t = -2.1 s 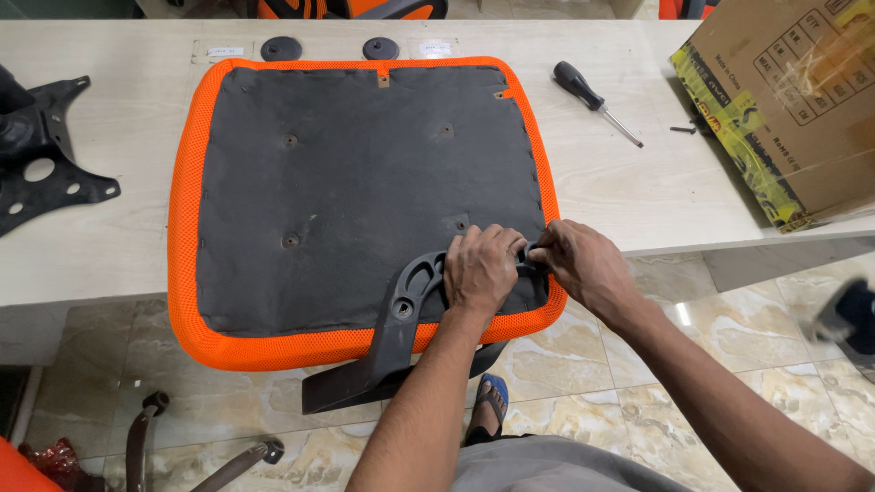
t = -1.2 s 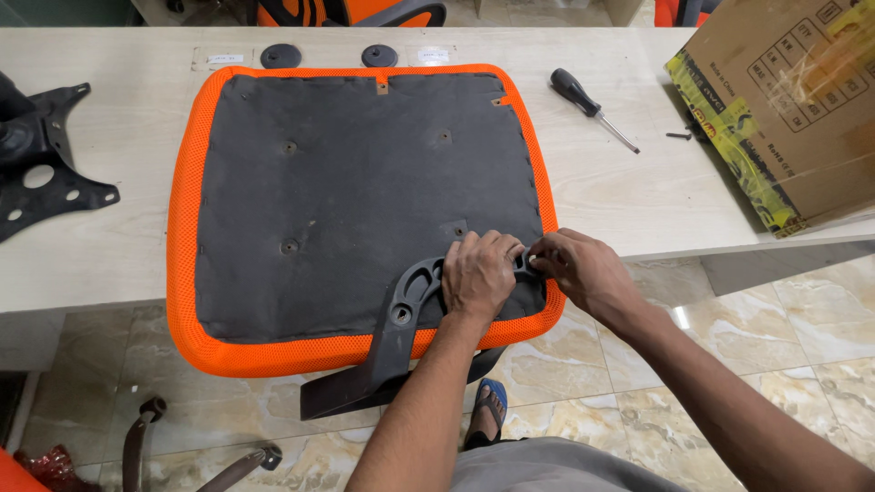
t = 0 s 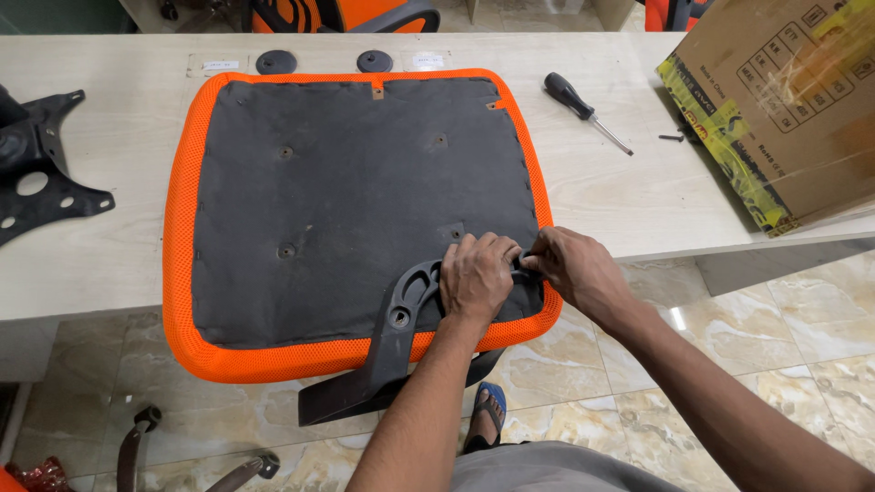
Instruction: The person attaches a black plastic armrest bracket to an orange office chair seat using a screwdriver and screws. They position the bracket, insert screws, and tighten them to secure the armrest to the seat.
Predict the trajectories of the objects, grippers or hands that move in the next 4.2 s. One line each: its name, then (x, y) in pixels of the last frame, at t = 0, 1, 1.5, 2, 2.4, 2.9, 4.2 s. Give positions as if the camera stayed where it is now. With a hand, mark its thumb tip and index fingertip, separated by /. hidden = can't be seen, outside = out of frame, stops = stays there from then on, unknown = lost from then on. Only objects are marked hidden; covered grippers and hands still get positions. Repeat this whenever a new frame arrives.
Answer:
right hand: (529, 263)/(545, 262) (527, 269)/(541, 257) (528, 267)/(526, 254) (527, 265)/(530, 258) (529, 265)/(530, 259) (525, 268)/(544, 260) (528, 268)/(541, 262)

